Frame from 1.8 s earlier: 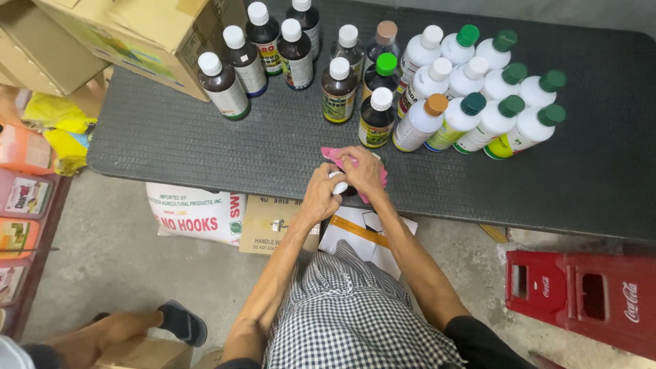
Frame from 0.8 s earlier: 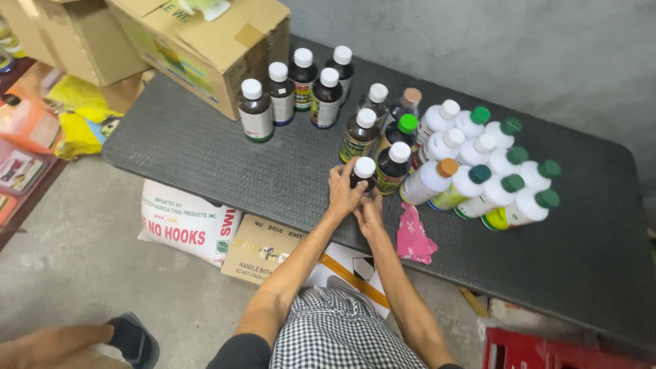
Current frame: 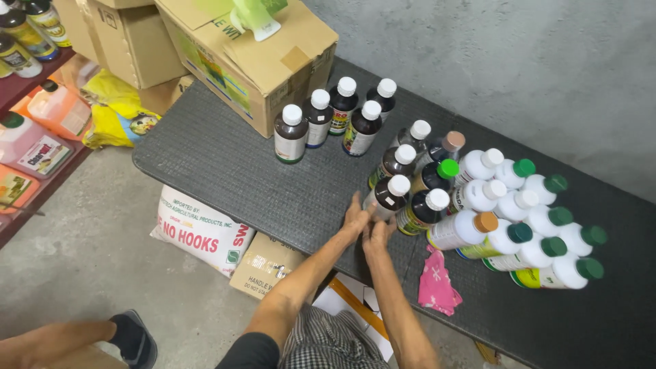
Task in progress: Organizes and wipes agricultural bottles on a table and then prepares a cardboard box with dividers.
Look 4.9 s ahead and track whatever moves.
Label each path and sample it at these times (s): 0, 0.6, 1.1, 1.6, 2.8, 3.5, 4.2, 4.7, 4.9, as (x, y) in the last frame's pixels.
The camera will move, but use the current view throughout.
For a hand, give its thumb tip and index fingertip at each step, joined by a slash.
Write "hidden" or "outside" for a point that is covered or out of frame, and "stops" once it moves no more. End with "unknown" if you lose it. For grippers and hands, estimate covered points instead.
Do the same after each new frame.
pink cloth: (437, 284) (437, 284) (437, 284) (446, 283) (433, 288) (443, 285) (414, 257) (410, 260) (411, 263)
brown bottle with yellow and white label: (290, 134) (297, 137) (313, 186) (408, 254) (405, 249) (417, 255) (387, 244) (391, 260) (397, 264)
left hand: (375, 203)/(356, 191) (311, 131)/(294, 113) (327, 189)/(316, 167) (433, 265)/(431, 238) (423, 279)/(431, 236) (441, 264)/(460, 240) (398, 246)/(394, 233) (401, 272)/(403, 240) (404, 273)/(412, 238)
right hand: (376, 216)/(391, 210) (306, 192)/(308, 181) (325, 212)/(328, 198) (434, 295)/(444, 274) (432, 296)/(436, 288) (454, 288)/(462, 278) (426, 254)/(425, 244) (416, 245)/(409, 240) (416, 250)/(408, 245)

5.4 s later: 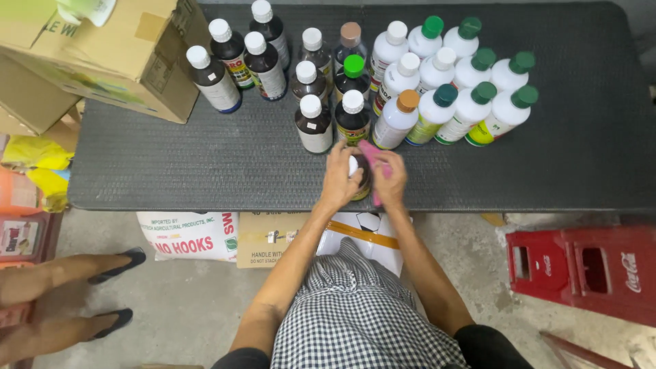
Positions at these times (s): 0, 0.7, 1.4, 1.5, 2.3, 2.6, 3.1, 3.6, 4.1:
pink cloth: (375, 166) (429, 192) stops
brown bottle with white label and price sticker: (314, 125) (314, 125) (314, 125) (314, 125) (318, 125) (319, 117) (317, 107) stops
brown bottle with yellow and white label: (356, 175) (355, 166) (352, 153) (352, 151) (355, 153) (357, 154) (343, 150) (330, 142) (329, 139)
brown bottle with blue-edged white label: (214, 80) (214, 80) (214, 80) (214, 80) (214, 80) (214, 80) (214, 80) (214, 80) (204, 69)
brown bottle with green label: (310, 83) (310, 83) (310, 83) (310, 83) (310, 83) (299, 91) (299, 86) stops
left hand: (360, 172)/(356, 149) (351, 171)/(332, 166) (344, 154)/(330, 153) (342, 155)/(330, 153) (310, 134)/(315, 138) (313, 129)/(316, 133) (322, 153)/(327, 147) (274, 128)/(252, 115) (215, 68)/(189, 49)
right hand: (379, 164)/(378, 157) (346, 185)/(366, 162) (343, 172)/(370, 152) (343, 171)/(368, 152) (341, 167)/(370, 155) (342, 169)/(371, 158) (326, 166)/(354, 154) (311, 161)/(337, 156) (300, 184)/(307, 175)

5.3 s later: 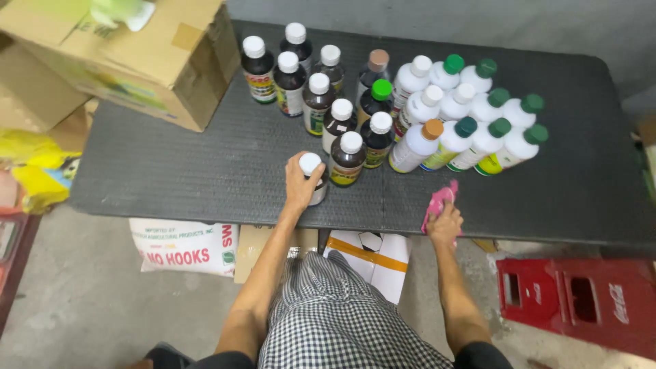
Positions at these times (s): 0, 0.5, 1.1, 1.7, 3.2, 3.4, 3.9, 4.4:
pink cloth: (440, 205) (349, 197) (302, 172) (284, 183) (292, 186) (297, 180) (336, 196) (412, 210)
brown bottle with blue-edged white label: (314, 178) (309, 181) (293, 181) (282, 191) (274, 188) (282, 190) (300, 178) (307, 162)
left hand: (321, 166)/(306, 153) (299, 162)/(301, 157) (277, 167)/(289, 163) (259, 178)/(263, 178) (276, 188)/(251, 166) (280, 195)/(256, 162) (304, 168)/(286, 157) (329, 151)/(307, 140)
right hand: (431, 214)/(446, 200) (347, 202)/(354, 178) (302, 180)/(301, 166) (268, 179)/(264, 171) (269, 172)/(265, 168) (281, 161)/(275, 162) (336, 180)/(338, 179) (350, 192)/(354, 179)

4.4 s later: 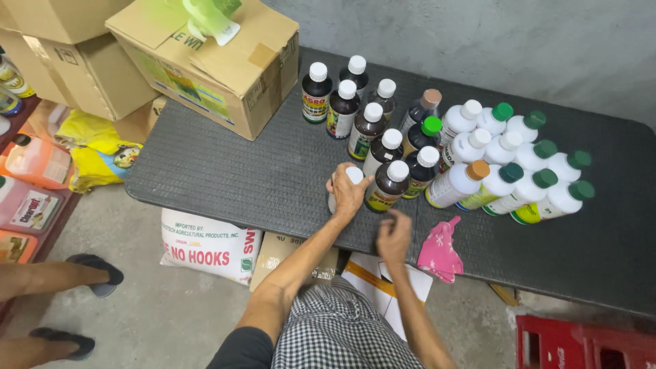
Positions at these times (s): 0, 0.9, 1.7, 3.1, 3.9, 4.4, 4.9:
pink cloth: (441, 251) (441, 251) (441, 251) (413, 248) (367, 236) (323, 205) (318, 217)
brown bottle with blue-edged white label: (347, 187) (349, 162) (353, 163) (350, 172) stops
brown bottle with red AGRO label: (316, 93) (316, 93) (313, 105) (369, 221) (341, 226) (312, 209) (289, 226)
left hand: (373, 179)/(353, 166) (329, 158)/(318, 155) (321, 106)/(304, 83) (374, 216)/(364, 197) (334, 222)/(325, 208) (323, 215)/(309, 187) (276, 225)/(267, 214)
right hand: (387, 222)/(392, 210) (340, 152)/(358, 141) (344, 150)/(359, 141) (413, 245)/(423, 233) (378, 220)/(371, 216) (330, 201)/(324, 193) (323, 206)/(320, 201)

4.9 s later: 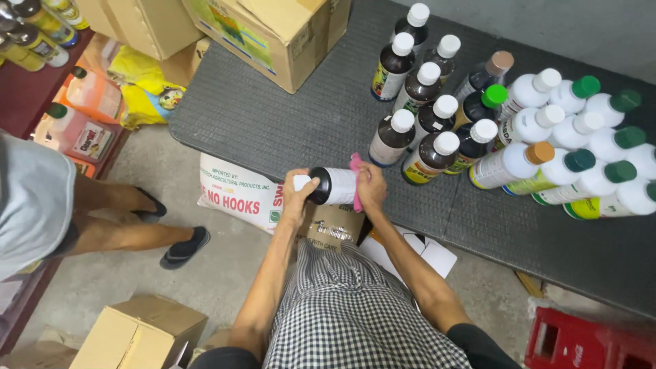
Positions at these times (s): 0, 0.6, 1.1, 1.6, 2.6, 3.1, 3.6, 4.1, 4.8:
pink cloth: (358, 179) (379, 185) (404, 173) (419, 183) (529, 220) (534, 247) (534, 247) (548, 263) (478, 322)
brown bottle with red AGRO label: (327, 186) (361, 180) (379, 183) (386, 186) (418, 199) (473, 189) (466, 181) (465, 182) (457, 172)
left hand: (316, 183)/(307, 170) (368, 179)/(347, 143) (389, 182)/(388, 160) (393, 180)/(395, 161) (436, 211)/(432, 188) (505, 200)/(492, 177) (499, 196)/(479, 167) (498, 197)/(479, 166) (498, 192)/(474, 168)
right hand: (365, 169)/(363, 163) (383, 165)/(378, 162) (390, 168)/(397, 159) (390, 167)/(394, 164) (534, 196)/(541, 189) (459, 202)/(489, 186) (462, 209)/(483, 191) (526, 275)/(538, 255) (480, 319)/(477, 305)

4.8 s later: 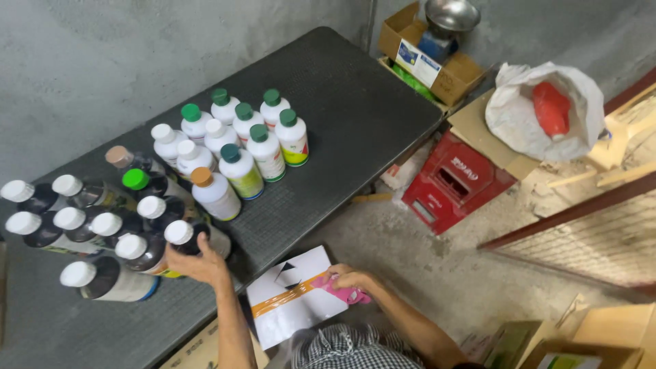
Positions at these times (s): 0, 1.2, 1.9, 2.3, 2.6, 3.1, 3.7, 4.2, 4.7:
pink cloth: (343, 288) (344, 146) (319, 125) (302, 122) (298, 128) (298, 128) (298, 128) (298, 128) hidden
brown bottle with red AGRO label: (197, 239) (176, 241) stops
left hand: (209, 231)/(174, 239) (344, 153)/(337, 134) (337, 121)/(324, 102) (334, 122)/(315, 106) (344, 149)/(329, 137) (344, 265)/(325, 277) (334, 305)/(327, 326) (322, 322)/(306, 345) (343, 338)/outside
right hand: (334, 289)/(325, 282) (371, 143)/(357, 137) (333, 111)/(324, 105) (325, 114)/(313, 106) (331, 127)/(317, 117) (341, 253)/(324, 254) (339, 285)/(319, 299) (318, 318)/(294, 330) (339, 340)/(320, 360)

